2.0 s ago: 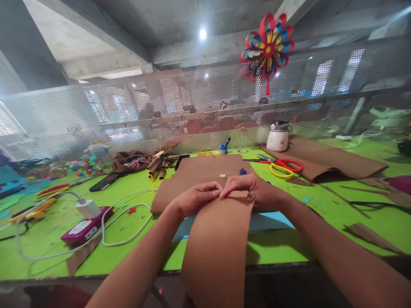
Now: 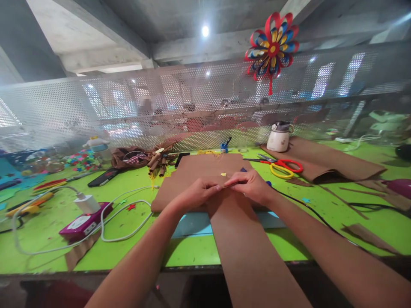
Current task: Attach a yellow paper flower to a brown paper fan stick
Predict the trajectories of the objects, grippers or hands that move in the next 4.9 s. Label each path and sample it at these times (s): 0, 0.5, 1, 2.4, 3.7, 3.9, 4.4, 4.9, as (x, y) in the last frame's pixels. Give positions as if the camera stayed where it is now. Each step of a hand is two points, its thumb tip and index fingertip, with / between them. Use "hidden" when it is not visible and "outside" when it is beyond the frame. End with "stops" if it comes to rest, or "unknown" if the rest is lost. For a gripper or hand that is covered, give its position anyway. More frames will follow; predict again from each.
long brown paper strip: (244, 242) (246, 243) (242, 242) (244, 242) (245, 239) (249, 237) (247, 239) (233, 243)
left hand: (224, 188)/(226, 197) (225, 189)/(220, 197) (227, 190)/(224, 196) (224, 189)/(221, 197) (219, 187)/(212, 197) (217, 184)/(212, 196) (219, 187)/(217, 196) (221, 194)/(220, 201)
right hand: (230, 187)/(224, 186) (230, 187)/(224, 186) (225, 188)/(229, 188) (231, 183)/(232, 186) (234, 178)/(232, 182) (237, 176)/(235, 179) (237, 180)/(238, 184) (227, 191)/(228, 196)

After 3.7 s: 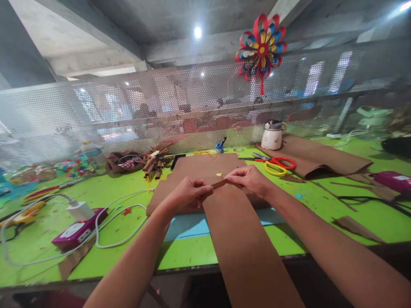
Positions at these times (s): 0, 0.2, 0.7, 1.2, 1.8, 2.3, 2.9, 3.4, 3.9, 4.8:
long brown paper strip: (240, 238) (243, 236) (242, 237) (228, 242) (230, 238) (228, 235) (222, 233) (230, 236) (213, 229) (232, 240)
left hand: (213, 188)/(207, 198) (211, 185)/(206, 197) (214, 188)/(212, 197) (216, 194)/(215, 201) (214, 192)/(209, 200) (206, 192)/(206, 197) (203, 188)/(203, 191) (216, 196)/(217, 196) unknown
right hand: (228, 179)/(226, 182) (231, 176)/(229, 179) (231, 180)/(232, 184) (221, 192)/(222, 197) (224, 187)/(230, 192) (227, 183)/(230, 188) (231, 177)/(223, 178) (225, 196)/(220, 194) (227, 182)/(226, 186) (224, 188)/(226, 191)

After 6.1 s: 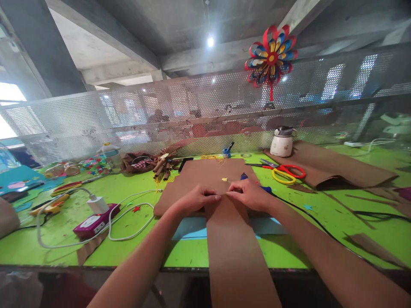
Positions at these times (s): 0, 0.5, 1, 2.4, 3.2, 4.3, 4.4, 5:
long brown paper strip: (234, 246) (233, 247) (236, 243) (240, 246) (249, 258) (244, 264) (243, 264) (234, 262)
left hand: (221, 198)/(216, 205) (220, 197)/(213, 205) (218, 198)/(225, 194) unknown
right hand: (228, 194)/(229, 197) (231, 197)/(229, 197) (232, 188)/(229, 186) (233, 190)/(229, 188) (231, 194)/(226, 191) (228, 196)/(229, 198) (229, 196)/(230, 197) (231, 196)/(232, 200)

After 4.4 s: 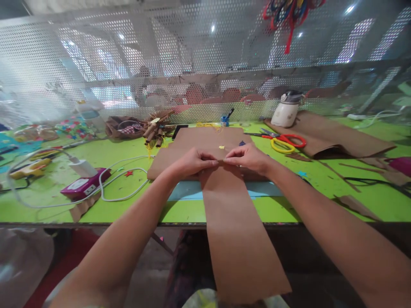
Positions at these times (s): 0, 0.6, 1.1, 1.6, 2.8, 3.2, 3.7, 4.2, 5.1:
long brown paper strip: (234, 220) (225, 219) (225, 217) (228, 215) (226, 216) (225, 214) (216, 208) (212, 208) (214, 211)
left hand: (219, 164)/(220, 167) (220, 164)/(219, 169) (218, 162)/(218, 168) (214, 160)/(208, 170) (219, 162)/(215, 169) (214, 162)/(209, 172) (208, 160)/(202, 167) (205, 159)/(201, 165) (215, 167)/(217, 172)
right hand: (225, 162)/(225, 164) (227, 162)/(227, 166) (223, 163)/(220, 165) (226, 160)/(225, 164) (224, 163)/(228, 170) (229, 161)/(233, 168) (229, 160)/(235, 168) (228, 160)/(233, 168) (220, 168)/(230, 175)

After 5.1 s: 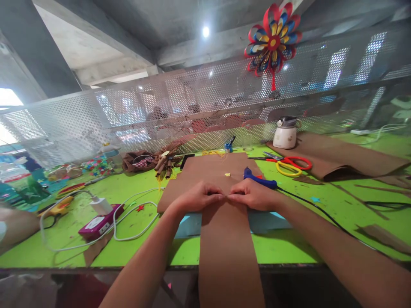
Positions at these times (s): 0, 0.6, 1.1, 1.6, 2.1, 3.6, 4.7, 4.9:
long brown paper strip: (227, 250) (226, 246) (239, 244) (218, 238) (234, 244) (235, 243) (241, 244) (246, 247)
left hand: (224, 198)/(226, 203) (216, 197)/(218, 201) (223, 200)/(226, 200) (223, 188)/(228, 192) (227, 194)/(226, 193) (221, 191)/(220, 190) (223, 191)/(222, 196) (224, 196)/(224, 198)
right hand: (229, 199)/(240, 206) (233, 195)/(243, 202) (234, 200)/(222, 194) (233, 192)/(231, 194) (231, 194)/(232, 195) (234, 189)/(229, 185) (233, 191)/(229, 186) (234, 191)/(229, 190)

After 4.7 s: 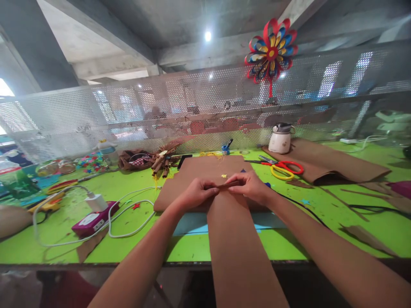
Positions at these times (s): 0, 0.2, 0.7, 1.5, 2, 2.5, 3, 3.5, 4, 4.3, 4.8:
left hand: (219, 191)/(219, 196) (221, 195)/(221, 198) (222, 193)/(222, 203) (223, 194)/(224, 202) (223, 196)/(220, 205) (224, 194)/(220, 202) (219, 194)/(214, 203) (221, 196)/(221, 201) (223, 195)/(221, 203) (224, 195)/(219, 204) (217, 197)/(213, 203)
right hand: (230, 191)/(225, 187) (230, 191)/(226, 190) (226, 194)/(221, 193) (228, 190)/(229, 197) (227, 192)/(236, 203) (226, 193)/(227, 198) (230, 190)/(234, 196) (228, 191)/(231, 197) (224, 194)/(227, 201) (228, 194)/(232, 200) (229, 190)/(236, 194)

